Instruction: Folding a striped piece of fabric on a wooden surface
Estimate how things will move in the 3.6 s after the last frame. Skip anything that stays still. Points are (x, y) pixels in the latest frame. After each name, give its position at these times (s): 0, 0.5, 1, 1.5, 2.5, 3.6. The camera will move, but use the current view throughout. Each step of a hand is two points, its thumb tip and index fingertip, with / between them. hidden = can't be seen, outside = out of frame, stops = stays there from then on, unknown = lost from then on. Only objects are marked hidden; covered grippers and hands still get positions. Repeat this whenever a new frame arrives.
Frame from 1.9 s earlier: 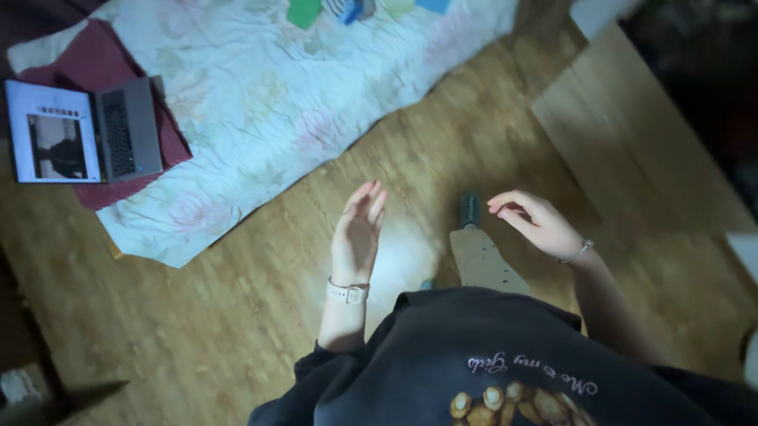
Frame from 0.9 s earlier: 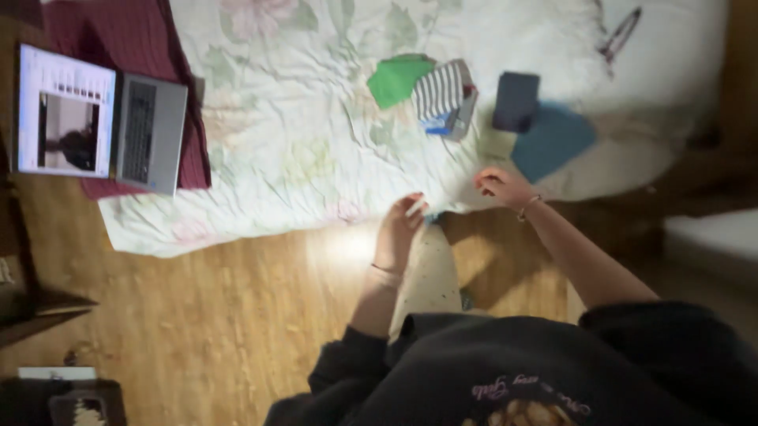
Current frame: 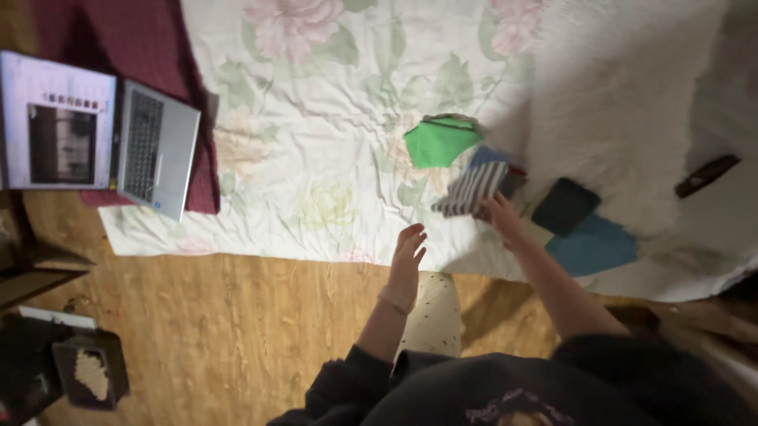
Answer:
grey and white striped cloth: (473, 189) (429, 263) (491, 356) outside outside outside
left hand: (419, 236)/(421, 225) (409, 236)/(408, 228) (472, 378)/(474, 362) outside outside outside
right hand: (480, 198)/(482, 188) (469, 261)/(486, 226) (523, 340)/(522, 320) outside outside outside

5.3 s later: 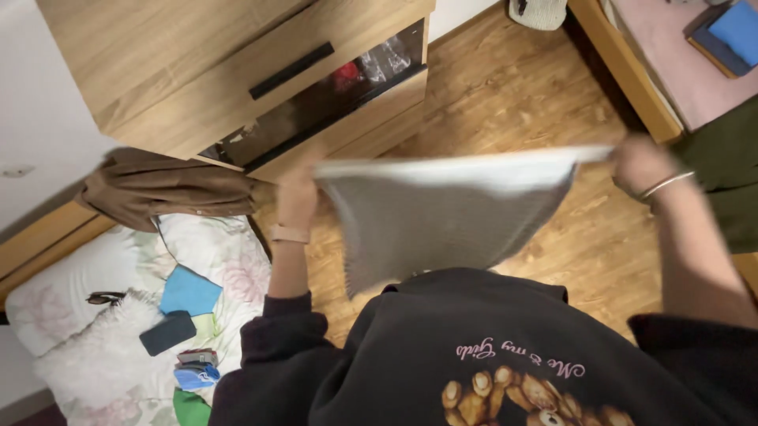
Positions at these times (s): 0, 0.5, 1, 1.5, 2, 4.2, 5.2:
grey and white striped cloth: (448, 217) (458, 240) (440, 164) (456, 104) (425, 228) outside outside
left hand: (307, 179)/(318, 158) (341, 279)/(351, 259) (331, 257)/(333, 249) (263, 205)/(269, 211) (292, 240)/(292, 226) outside outside
right hand: (602, 164)/(603, 157) (568, 259)/(564, 254) (557, 245)/(557, 244) (641, 125)/(633, 104) (566, 162)/(547, 152) outside (67, 62)/(91, 54)

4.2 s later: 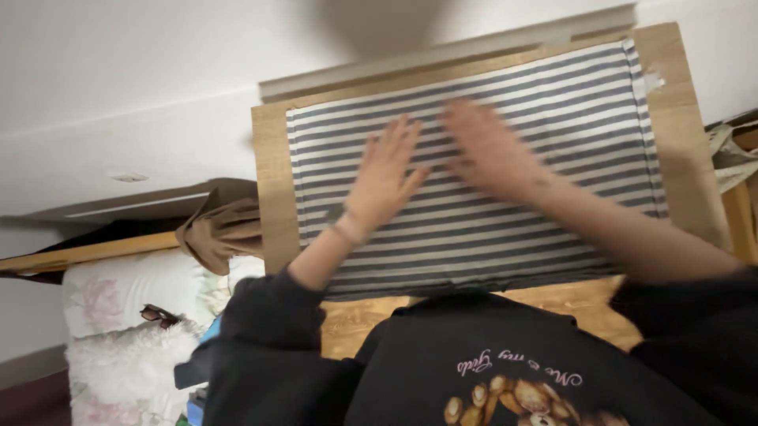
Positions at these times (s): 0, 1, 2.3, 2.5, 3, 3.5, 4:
left hand: (427, 167)/(411, 123) (358, 23)/(349, 51) (412, 176)/(391, 133) (352, 174)/(321, 140) (381, 144)/(360, 105) (339, 136)/(304, 104) (423, 180)/(401, 133)
right hand: (462, 158)/(454, 108) (307, 323)/(325, 306) (476, 170)/(477, 117) (533, 144)/(554, 91) (478, 134)/(490, 77) (566, 81)/(589, 37) (442, 186)/(452, 130)

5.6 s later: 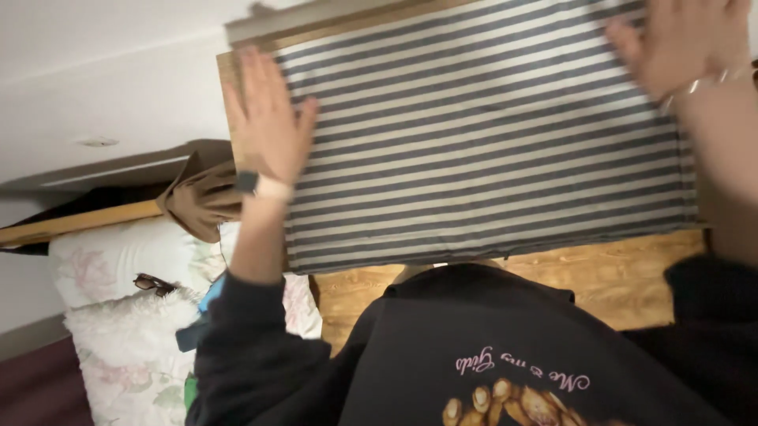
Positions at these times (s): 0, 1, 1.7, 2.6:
grey and white striped cloth: (486, 140) (486, 140) (471, 154) (474, 170)
left hand: (327, 101)/(279, 56) (280, 290)/(248, 292) (354, 265)/(334, 251) (346, 297)/(344, 288)
right hand: (601, 26)/outside (694, 246)/(709, 243) (575, 227)/(592, 216) (593, 242)/(600, 248)

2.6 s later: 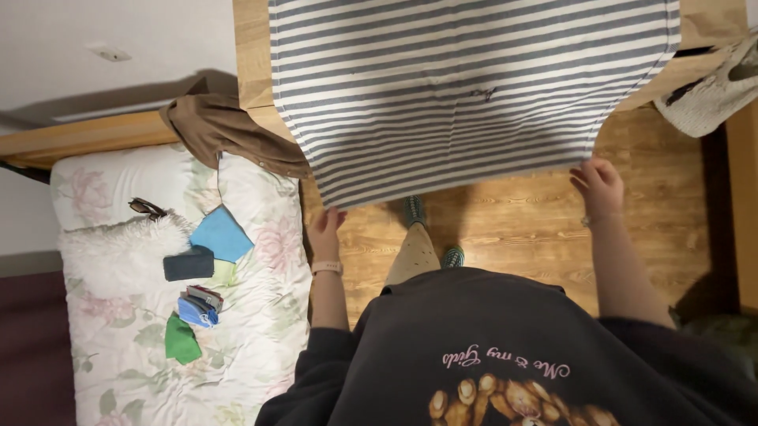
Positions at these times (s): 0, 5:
grey and white striped cloth: (468, 89) (485, 39)
left hand: (333, 208)/(332, 202) outside
right hand: (581, 161)/(587, 167) outside

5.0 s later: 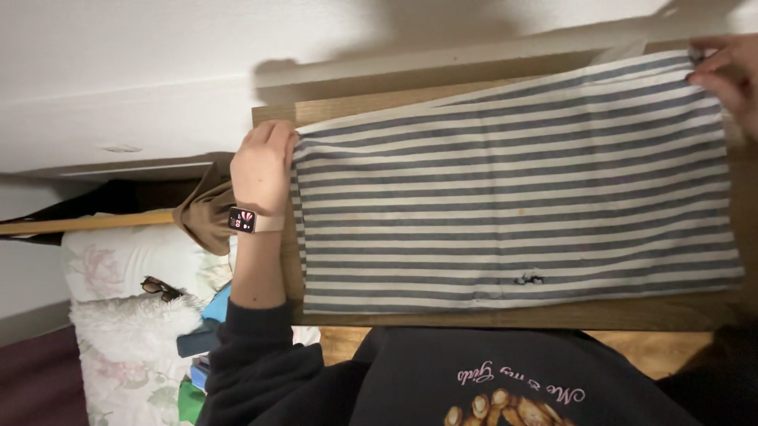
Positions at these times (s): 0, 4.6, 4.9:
grey and white striped cloth: (509, 199) (477, 125) (548, 176)
left hand: (292, 133)/(291, 134) (86, 187)/(93, 161) (270, 234)/(269, 233)

